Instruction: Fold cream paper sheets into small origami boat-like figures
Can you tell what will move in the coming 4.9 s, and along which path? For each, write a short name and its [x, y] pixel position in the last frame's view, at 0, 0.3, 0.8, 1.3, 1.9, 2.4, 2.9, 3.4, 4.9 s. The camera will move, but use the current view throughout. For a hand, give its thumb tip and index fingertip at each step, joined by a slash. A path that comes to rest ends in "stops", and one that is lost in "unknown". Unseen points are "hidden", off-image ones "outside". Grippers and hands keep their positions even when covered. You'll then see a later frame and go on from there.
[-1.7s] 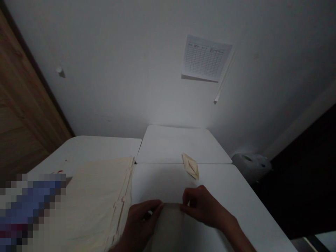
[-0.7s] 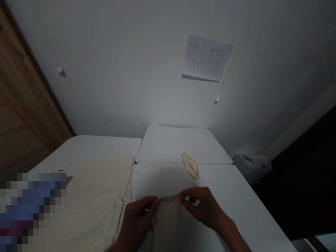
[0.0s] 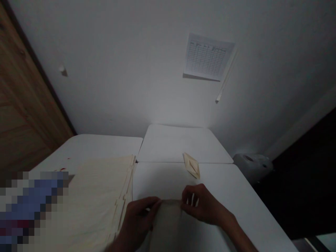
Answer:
cream paper sheet: [166, 227] [164, 227] [162, 230] [163, 227] [165, 225] [168, 222] [169, 220] [171, 217] [169, 213]
left hand: [162, 202]/[163, 209] [162, 201]/[162, 210] [161, 200]/[159, 209] [158, 200]/[159, 205] [155, 203]/[157, 204] [157, 201]/[158, 204] [158, 196]/[157, 199] [161, 190]/[160, 195] [160, 187]/[160, 190]
right hand: [185, 206]/[183, 205] [186, 211]/[183, 208] [187, 217]/[186, 215] [184, 204]/[183, 196] [182, 201]/[188, 188] [183, 192]/[185, 187] [179, 188]/[180, 196] [179, 187]/[180, 196] [178, 188]/[177, 197]

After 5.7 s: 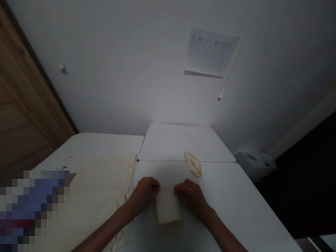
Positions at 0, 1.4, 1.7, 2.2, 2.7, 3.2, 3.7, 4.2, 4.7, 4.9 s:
cream paper sheet: [168, 205] [169, 211] [170, 211] [170, 211] [172, 210] [171, 211] [170, 211] [174, 209] [169, 209] [174, 210]
left hand: [157, 188]/[160, 191] [157, 213]/[163, 193] [158, 223]/[163, 194] [163, 204]/[164, 197] [161, 226]/[173, 220] [161, 220]/[169, 199] [162, 215]/[169, 201] [161, 228]/[176, 215] outside/[172, 242] [164, 220]/[174, 207]
right hand: [177, 191]/[174, 192] [181, 226]/[176, 189] [183, 231]/[176, 191] [184, 232]/[176, 192] [184, 232]/[176, 191] [181, 212]/[176, 197] [181, 221]/[176, 197] [185, 231]/[176, 196] stops

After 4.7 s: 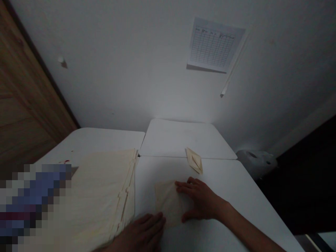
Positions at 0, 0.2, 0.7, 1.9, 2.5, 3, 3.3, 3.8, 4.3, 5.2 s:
cream paper sheet: [169, 204] [174, 204] [173, 204] [169, 207] [168, 207] [166, 200] [173, 178] [169, 194] [167, 197] [168, 202]
left hand: [158, 248]/[171, 235] [164, 214]/[175, 202] [167, 217]/[172, 191] [159, 195]/[161, 190] [157, 192]/[160, 187] [161, 182]/[164, 185] [167, 192]/[172, 193] [156, 236]/[173, 227] [152, 242]/[170, 234] [150, 230]/[158, 234]
right hand: [185, 223]/[177, 191] [185, 224]/[176, 191] [183, 223]/[175, 192] [185, 224]/[176, 193] [173, 191]/[170, 178] [174, 178]/[175, 185] [182, 176]/[182, 181] [189, 205]/[191, 215] [181, 211]/[176, 209] [183, 225]/[177, 210]

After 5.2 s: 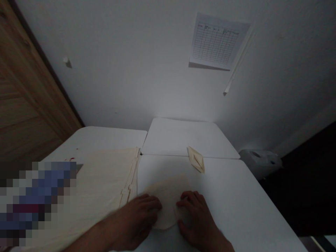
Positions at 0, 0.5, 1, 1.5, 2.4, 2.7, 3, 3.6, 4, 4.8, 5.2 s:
cream paper sheet: [169, 200] [169, 199] [172, 196] [173, 195] [173, 195] [173, 195] [174, 193] stops
left hand: [152, 227]/[160, 231] [154, 222]/[158, 228] [163, 194]/[163, 199] [162, 196]/[165, 196] [159, 200]/[168, 195] [161, 200]/[170, 197] [169, 211]/[174, 204] [168, 211]/[174, 204] [168, 211]/[174, 203] [168, 209]/[174, 200] [168, 209]/[174, 199]
right hand: [184, 222]/[179, 208] [184, 221]/[179, 208] [184, 221]/[178, 207] [184, 221]/[178, 205] [184, 222]/[177, 207] [183, 222]/[178, 207] [183, 222]/[178, 207] [184, 222]/[178, 207] [179, 220]/[178, 209] [178, 218]/[178, 209] [178, 217]/[177, 210]

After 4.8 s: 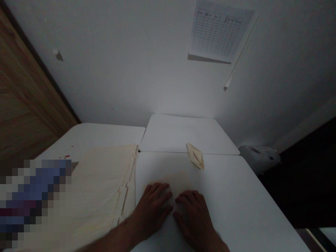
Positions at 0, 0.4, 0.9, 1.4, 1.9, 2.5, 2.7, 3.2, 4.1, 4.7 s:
left hand: [167, 206]/[173, 197] [167, 206]/[173, 196] [162, 191]/[168, 189] [166, 189]/[168, 193] [165, 191]/[167, 196] [165, 206]/[169, 193] [164, 207]/[169, 192] [167, 211]/[169, 192] [150, 200]/[167, 191] [152, 191]/[161, 185]
right hand: [178, 214]/[177, 206] [177, 214]/[177, 207] [178, 215]/[176, 206] [178, 215]/[174, 205] [177, 213]/[173, 209] [178, 213]/[173, 210] [178, 214]/[175, 214] [184, 225]/[176, 220] [183, 226]/[177, 222] [179, 224]/[178, 222]

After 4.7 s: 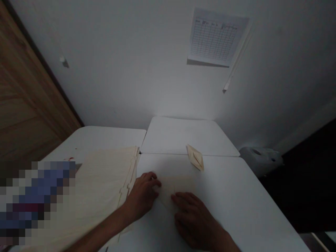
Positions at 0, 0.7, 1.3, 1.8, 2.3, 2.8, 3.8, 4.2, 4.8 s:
cream paper sheet: [173, 190] [170, 193] [170, 194] [169, 194] [169, 194] [169, 195] [180, 194] [179, 192] [177, 190]
left hand: [152, 192]/[161, 186] [152, 193]/[159, 186] [145, 187]/[154, 187] [151, 228]/[172, 212] [151, 223]/[166, 206] [148, 209]/[154, 192] [168, 209]/[175, 198] [169, 207]/[173, 195] [172, 212]/[171, 192]
right hand: [179, 225]/[178, 223] [182, 220]/[181, 221] [182, 220]/[181, 221] [182, 221]/[179, 221] [182, 221]/[179, 222] [182, 222]/[181, 222] [202, 209]/[200, 191] [201, 197]/[199, 186] [200, 205]/[189, 194]

